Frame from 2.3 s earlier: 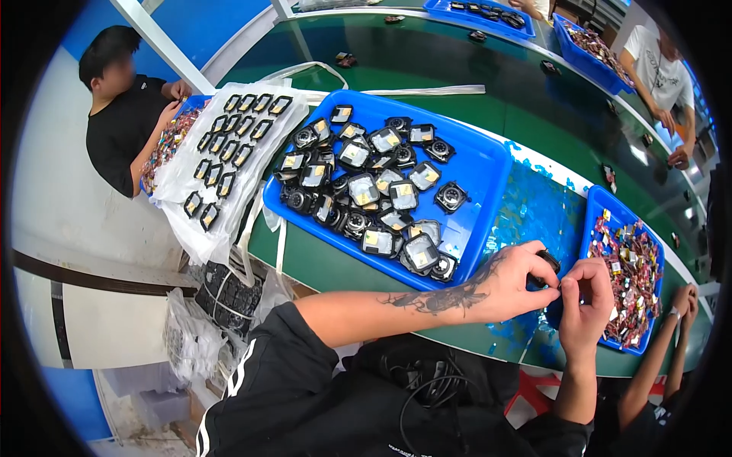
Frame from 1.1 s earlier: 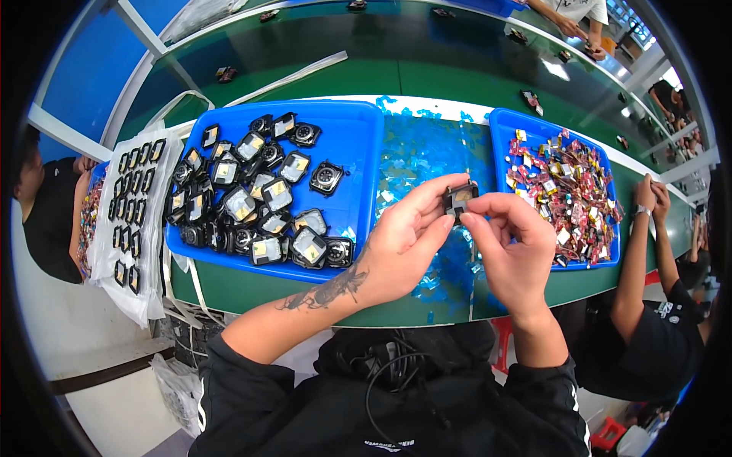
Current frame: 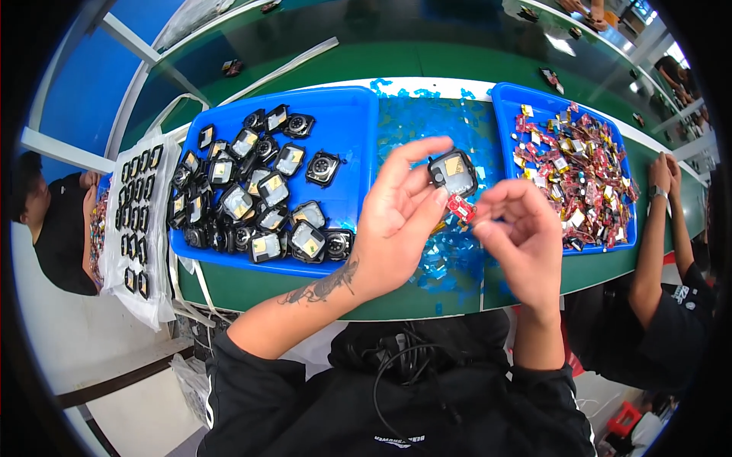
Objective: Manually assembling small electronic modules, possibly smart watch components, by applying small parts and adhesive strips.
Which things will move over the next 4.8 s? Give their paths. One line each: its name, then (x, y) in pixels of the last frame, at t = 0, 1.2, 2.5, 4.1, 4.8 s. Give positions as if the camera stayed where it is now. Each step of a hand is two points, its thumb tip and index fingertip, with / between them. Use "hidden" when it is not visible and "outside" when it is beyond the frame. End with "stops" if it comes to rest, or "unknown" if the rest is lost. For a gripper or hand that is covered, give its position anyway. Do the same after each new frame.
black watch case: (453, 174) (467, 208) (452, 54) (511, 53) (511, 53)
red circuit board with battery: (460, 209) (460, 224) (438, 50) (501, 46) (501, 46)
black watch case: (323, 168) (323, 168) hidden (406, 171) (415, 178)
red circuit board with battery: hidden hidden hidden (566, 154) (525, 201)
left hand: (442, 194)/(447, 143) (458, 231)/(476, 191) (347, 184)/(325, 150) (435, 199)/(443, 180) (458, 228)/(461, 194)
right hand: (478, 217)/(488, 201) (477, 216)/(492, 197) (448, 65)/(463, 48) (575, 166)/(577, 167) (550, 199)/(554, 195)

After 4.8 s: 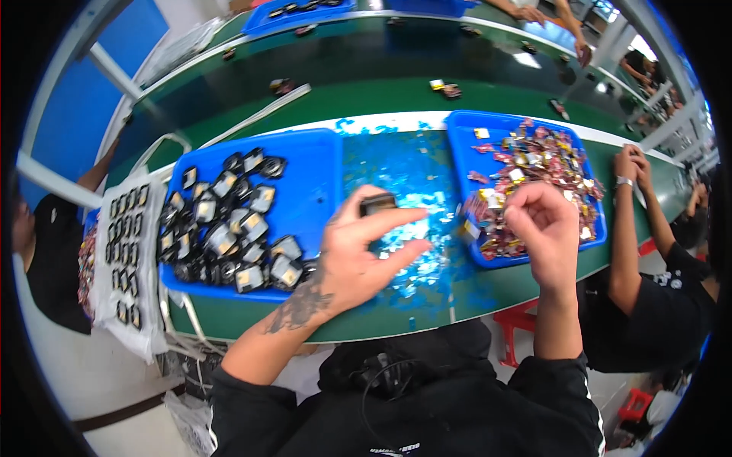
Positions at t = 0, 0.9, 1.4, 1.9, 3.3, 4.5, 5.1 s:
black watch case: (377, 207) (382, 214) (396, 199) (409, 202) (391, 229) (392, 215) (414, 227)
red circuit board with battery: (483, 217) (419, 223) (393, 240) (392, 240) (395, 233) (374, 245) (414, 249)
left hand: (422, 248)/(421, 217) (423, 240)/(421, 232) (403, 219)/(403, 160) (411, 228)/(426, 187) (402, 212)/(410, 197) (400, 208)/(398, 193) (413, 248)/(423, 232)
right hand: (506, 212)/(510, 208) (439, 224)/(432, 208) (430, 231)/(416, 215) (426, 221)/(428, 211) (412, 263)/(431, 219) (417, 263)/(403, 251) (451, 235)/(449, 231)

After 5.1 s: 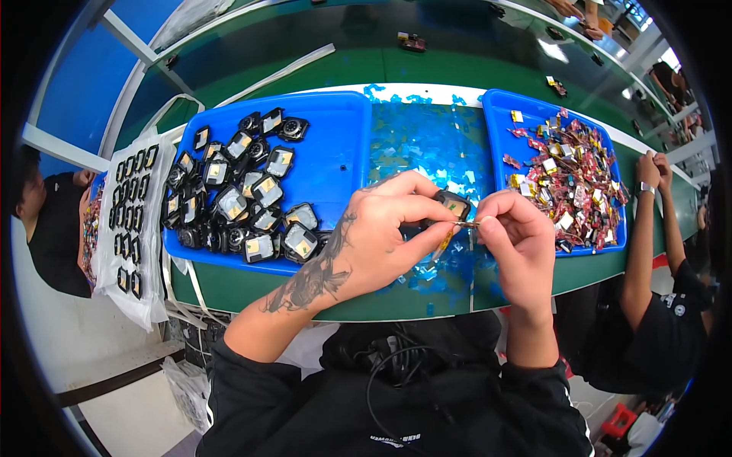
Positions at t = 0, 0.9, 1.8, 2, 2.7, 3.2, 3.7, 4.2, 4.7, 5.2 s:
black watch case: (451, 207) (463, 190) (383, 184) (398, 84) (434, 52) stops
red circuit board with battery: (454, 232) (455, 203) (367, 191) (388, 87) (427, 45) stops
black watch case: (279, 161) (279, 161) (279, 161) (284, 157) (309, 137) (390, 168) (414, 171) (414, 194) (427, 209) (450, 183)
red circuit board with battery: hidden hidden hidden hidden hidden hidden (483, 236) (455, 208) (471, 220) (454, 210)
left hand: (439, 228)/(451, 212) (442, 216)/(451, 170) (431, 197)/(417, 155) (359, 131)/(351, 110) (315, 138)/(316, 133) (392, 163)/(399, 126) (449, 230)/(457, 193) (448, 221)/(443, 209) (456, 227)/(467, 216) (439, 207)/(450, 163)
right hand: (481, 218)/(479, 213) (455, 212)/(481, 177) (446, 197)/(453, 143) (443, 98)/(441, 61) (515, 127)/(516, 118) (530, 172)/(532, 162) (503, 205)/(504, 195) (468, 210)/(473, 209) (479, 211)/(474, 195) (455, 203)/(457, 192)

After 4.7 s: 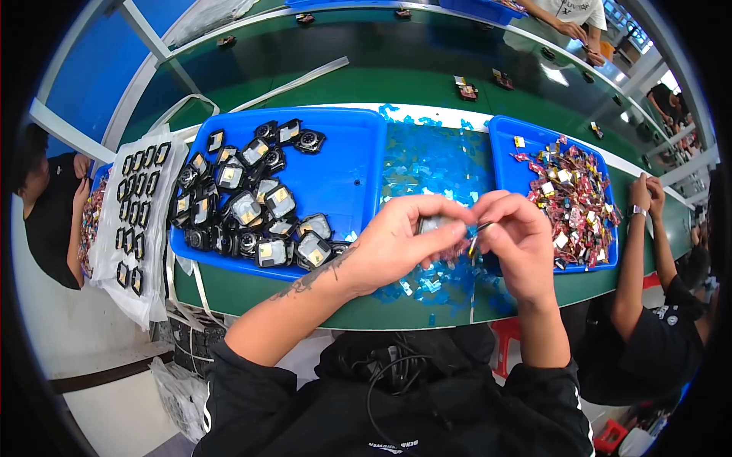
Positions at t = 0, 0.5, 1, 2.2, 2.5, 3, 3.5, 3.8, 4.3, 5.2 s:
black watch case: (436, 226) (459, 203) (465, 202) (472, 221) (477, 225) (474, 218) (455, 213) (461, 97) (483, 85) (483, 85)
red circuit board with battery: (476, 238) (464, 227) (469, 225) (482, 252) (480, 234) (473, 230) (444, 219) (448, 99) (475, 80) (475, 80)
black watch case: (309, 141) (309, 141) (309, 141) (309, 141) (309, 141) (309, 141) (309, 141) hidden hidden (402, 169)
left hand: (462, 243)/(472, 234) (447, 225)/(458, 184) (448, 231)/(460, 193) (453, 251)/(475, 233) (462, 246)/(470, 242) (458, 244)/(472, 197) (448, 230)/(457, 184) (347, 159)/(337, 118) (324, 174)/(332, 158) (402, 168)/(409, 140)
right hand: (484, 229)/(480, 215) (461, 221)/(464, 211) (464, 219)/(469, 214) (490, 255)/(491, 249) (483, 253)/(492, 238) (473, 235)/(497, 216) (456, 230)/(473, 194) (465, 109)/(474, 89) (503, 87)/(506, 82) (539, 152)/(542, 145)

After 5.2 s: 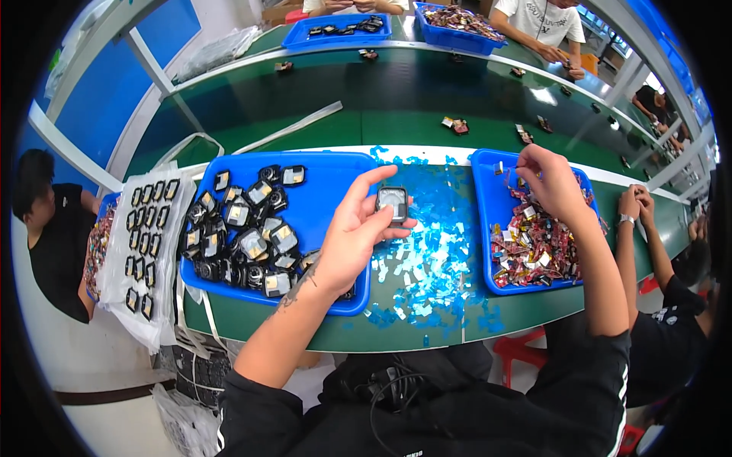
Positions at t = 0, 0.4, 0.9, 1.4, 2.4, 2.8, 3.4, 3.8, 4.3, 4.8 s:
black watch case: (392, 205) (432, 241) (423, 243) (426, 255) (437, 233) (445, 230) (450, 230) (449, 234) (443, 218) (445, 259)
red circuit board with battery: (510, 173) (460, 262) (448, 259) (454, 264) (446, 272) (449, 265) (442, 259) (436, 268) (442, 256) (451, 285)
left hand: (393, 204)/(399, 178) (450, 268)/(454, 254) (442, 261)/(443, 259) (444, 264)/(455, 254) (430, 252)/(435, 214) (432, 242)/(440, 223) (437, 253)/(446, 221) (435, 255)/(446, 223) (420, 240)/(437, 218) (441, 277)/(446, 265)
right hand: (521, 177)/(523, 171) (463, 249)/(471, 239) (459, 248)/(463, 247) (462, 255)/(459, 246) (450, 255)/(451, 245) (448, 253)/(451, 239) (453, 249)/(457, 240) (451, 251)/(462, 246) (445, 266)/(455, 252) (472, 273)/(475, 260)

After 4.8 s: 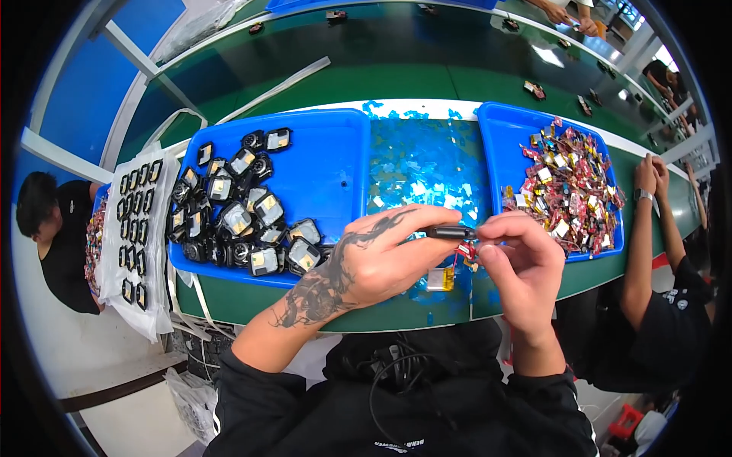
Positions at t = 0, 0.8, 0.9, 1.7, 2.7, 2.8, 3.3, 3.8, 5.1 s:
black watch case: (450, 232) (454, 233) (455, 234) (461, 246) (469, 226) (473, 226) (451, 185) (442, 78) (473, 77)
red circuit board with battery: (456, 262) (459, 265) (459, 265) (459, 261) (463, 238) (463, 237) (437, 193) (433, 73) (464, 72)
left hand: (445, 252)/(450, 238) (451, 260)/(456, 244) (451, 261)/(455, 243) (452, 272)/(451, 258) (457, 252)/(470, 218) (456, 251)/(468, 216) (448, 219)/(416, 148) unknown
right hand: (482, 248)/(485, 232) (476, 252)/(475, 246) (475, 251)/(475, 248) (483, 266)/(489, 269) (472, 244)/(498, 230) (471, 244)/(496, 228) (463, 195)/(469, 149) (433, 86)/(450, 70) (517, 205)/(527, 195)

